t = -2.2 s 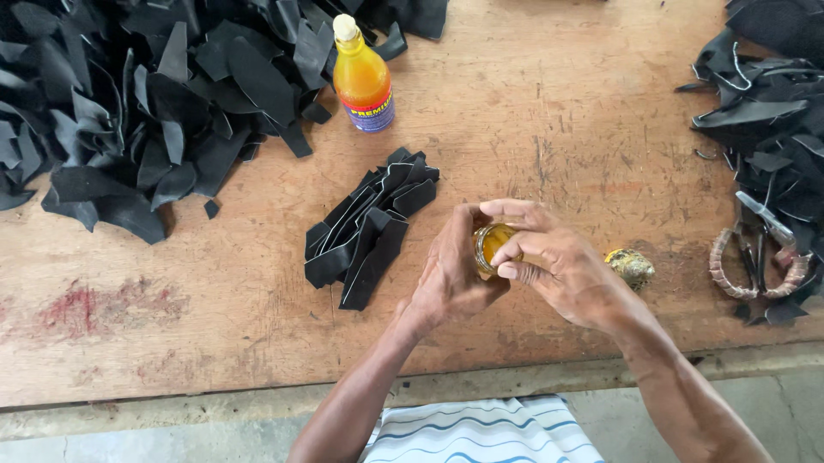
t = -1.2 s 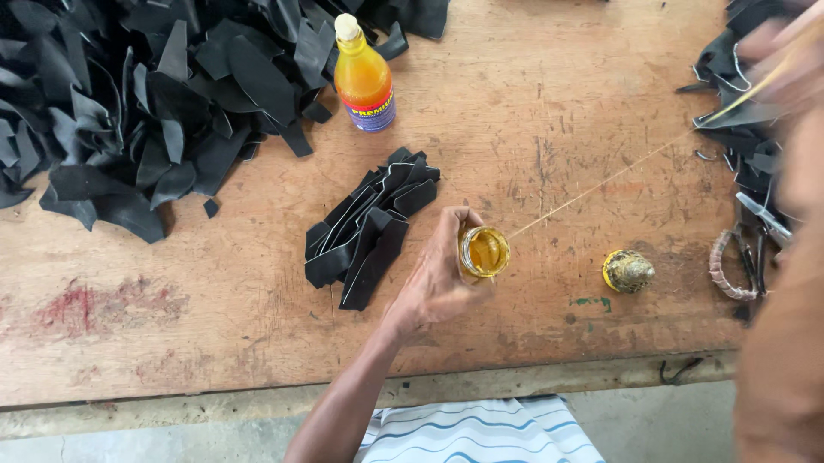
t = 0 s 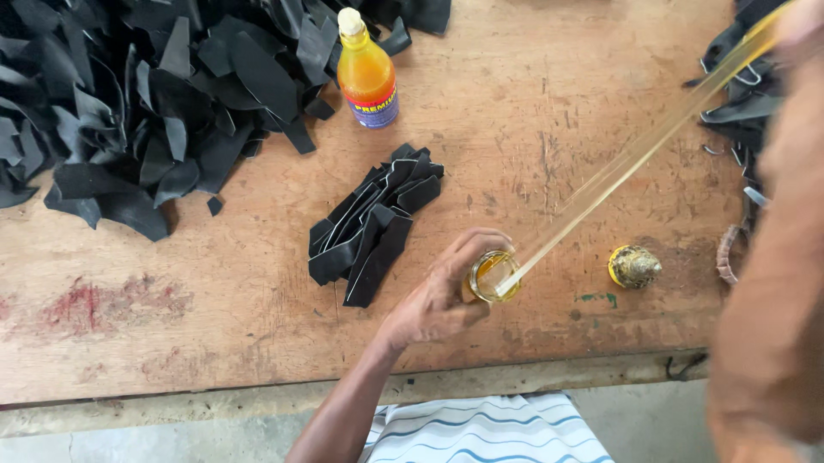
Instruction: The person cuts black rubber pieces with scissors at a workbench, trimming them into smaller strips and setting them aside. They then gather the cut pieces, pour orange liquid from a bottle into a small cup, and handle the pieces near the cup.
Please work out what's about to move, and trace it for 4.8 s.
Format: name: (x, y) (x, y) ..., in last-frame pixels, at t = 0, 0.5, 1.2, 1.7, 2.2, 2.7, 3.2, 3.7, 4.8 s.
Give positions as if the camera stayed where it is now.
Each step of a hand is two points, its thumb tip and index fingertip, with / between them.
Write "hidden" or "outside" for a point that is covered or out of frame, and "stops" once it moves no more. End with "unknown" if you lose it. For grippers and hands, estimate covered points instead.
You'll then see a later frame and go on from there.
small glass jar: (494, 277) (480, 258) (482, 248) (485, 290) (479, 262) (489, 246) (493, 280) (486, 273) (478, 254)
left hand: (482, 310)/(507, 254) (502, 286)/(484, 237) (493, 265)/(489, 223) (494, 310)/(501, 270) (502, 290)/(485, 240) (502, 266)/(488, 218) (505, 289)/(503, 257) (506, 301)/(485, 254) (498, 279)/(488, 225)

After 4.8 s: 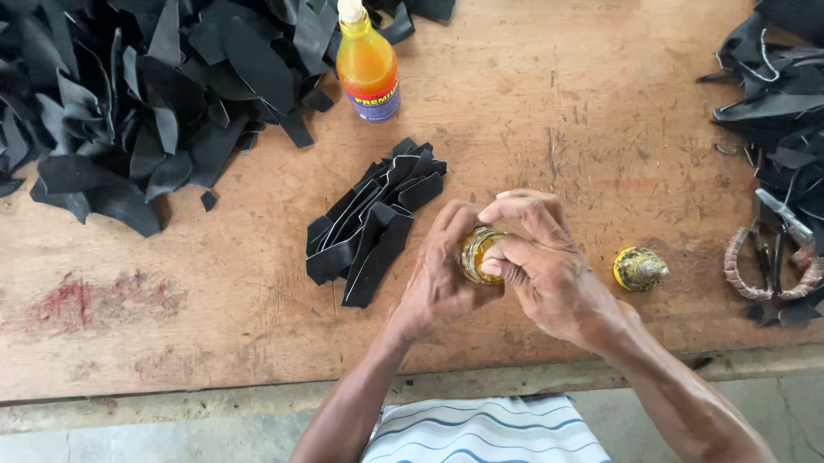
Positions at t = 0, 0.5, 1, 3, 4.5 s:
small glass jar: (482, 255) (489, 291) (486, 244) (499, 250) (469, 229)
left hand: (502, 280)/(493, 224) (494, 325)/(500, 266) (492, 277)/(487, 210) (513, 274)/(489, 219) (512, 263)/(471, 209)

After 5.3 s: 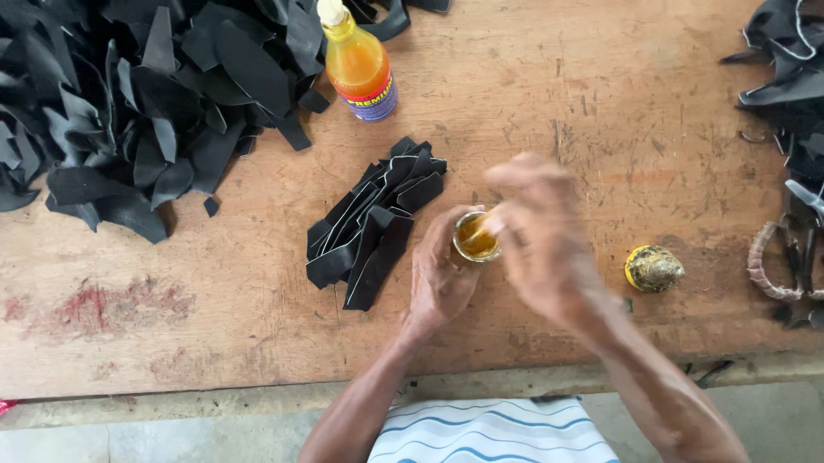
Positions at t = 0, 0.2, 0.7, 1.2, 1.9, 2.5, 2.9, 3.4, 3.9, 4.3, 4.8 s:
small glass jar: (476, 237) (475, 236) (481, 234) (484, 220) stops
glue-crusted yellow lid: (653, 269) (653, 269) (653, 269) (653, 269) (582, 287) (519, 303) (503, 330) (467, 314) (460, 299) (453, 304) (463, 301)
left hand: (488, 251)/(472, 209) (494, 252)/(471, 211) (497, 243)/(480, 203) (508, 237)/(471, 185) (665, 302)/(667, 278) (540, 346)/(536, 260) (510, 333)/(525, 293) (476, 329)/(484, 264) (457, 324)/(472, 256) (454, 298)/(468, 270) (451, 284)/(480, 251)
right hand: (499, 209)/(501, 217) (710, 131)/(721, 119) (493, 225)/(486, 215) (677, 236)/(691, 200) (633, 289)/(646, 264) (538, 311)/(535, 282) (520, 329)/(513, 296) (480, 331)/(479, 304) (473, 320)/(470, 282) (468, 320)/(465, 277) (481, 304)/(472, 272)

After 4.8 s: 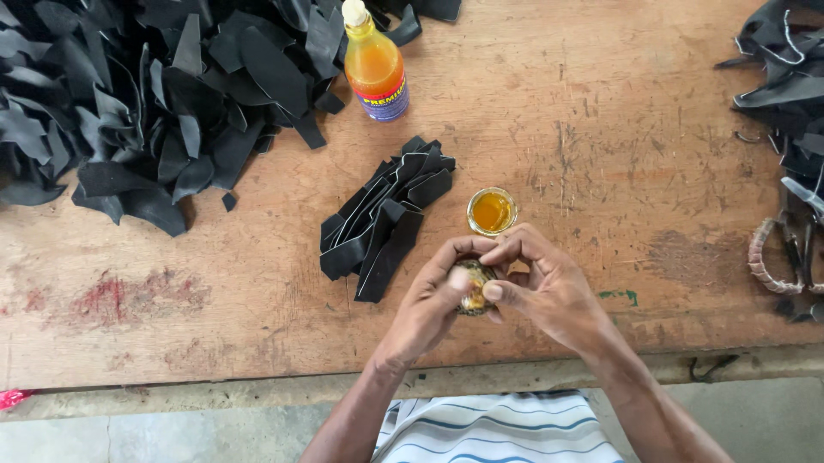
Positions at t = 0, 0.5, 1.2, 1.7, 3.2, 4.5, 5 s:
small glass jar: (491, 211) (491, 211) (491, 211) (491, 211) (491, 211) (532, 214) (564, 209)
glue-crusted yellow lid: (472, 287) (490, 298) (489, 268) (495, 319) (522, 254) (643, 236) (643, 236)
left hand: (461, 272)/(488, 244) (475, 280)/(504, 253) (468, 261)/(482, 216) (472, 308)/(476, 252) (497, 288)/(491, 243) (420, 241)/(364, 178) (431, 233)/(380, 168)
right hand: (489, 294)/(480, 264) (495, 275)/(500, 271) (482, 289)/(489, 250) (482, 365)/(489, 283) (514, 294)/(543, 224) (501, 234)/(551, 169) (531, 229)/(590, 170)

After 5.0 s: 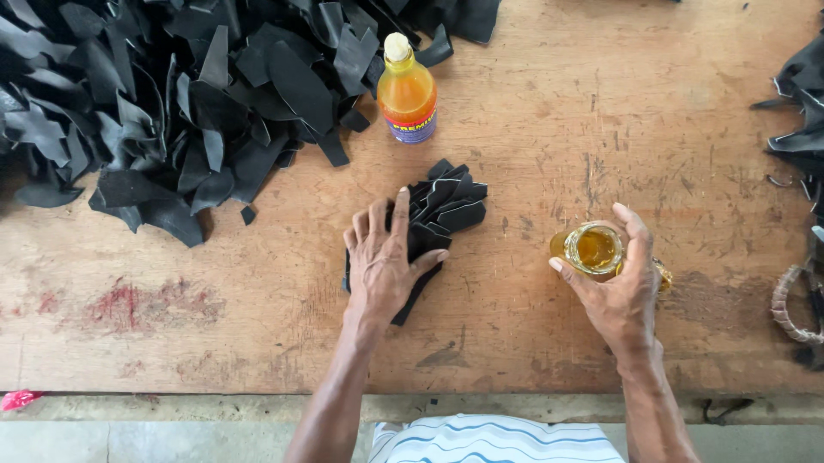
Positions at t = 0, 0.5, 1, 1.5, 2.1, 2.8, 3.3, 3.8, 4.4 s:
small glass jar: (591, 248) (614, 258) stops
stack of black rubber strips: (420, 231) (472, 244) (472, 241) (479, 240) (474, 237) (476, 233) (507, 242) stops
black rubber strip: hidden hidden hidden hidden hidden hidden (463, 260) (496, 292) (538, 288)
left hand: (450, 257)/(402, 189) (491, 271)/(457, 201) (476, 303)/(472, 268) (454, 299)/(470, 277) (465, 278)/(478, 242) (465, 265)/(471, 233) (468, 271)/(468, 258) (504, 295)/(497, 282) (561, 304)/(553, 282)
right hand: (553, 261)/(618, 208) (574, 278)/(657, 212) (596, 300)/(680, 258) (640, 298)/(720, 266) (510, 256)/(519, 215) (501, 254)/(526, 208) (568, 312)/(597, 261) (609, 303)/(617, 259) (596, 293)/(607, 261)

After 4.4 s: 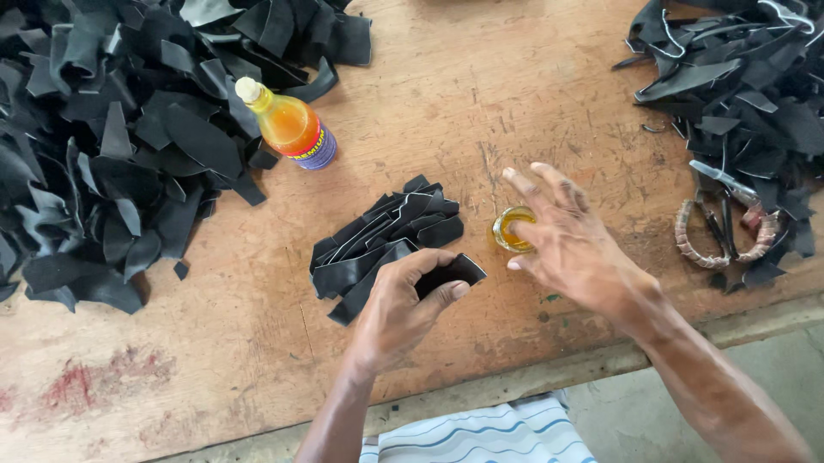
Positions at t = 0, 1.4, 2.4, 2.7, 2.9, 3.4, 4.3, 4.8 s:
black rubber strip: (447, 274) (457, 290) (449, 267) (500, 149) (550, 100) (583, 83) (549, 93) (549, 93)
left hand: (467, 284)/(461, 266) (466, 290)/(474, 291) (462, 265)/(468, 262) (502, 163)/(507, 148) (539, 113)/(548, 107) (589, 94)/(591, 87) (438, 251)/(441, 216) (453, 245)/(455, 224)
right hand: (515, 267)/(521, 235) (493, 338)/(487, 285) (497, 343)/(490, 300) (544, 302)/(551, 266) (557, 280)/(565, 247) (569, 264)/(579, 232) (526, 284)/(523, 237) (523, 275)/(520, 237)

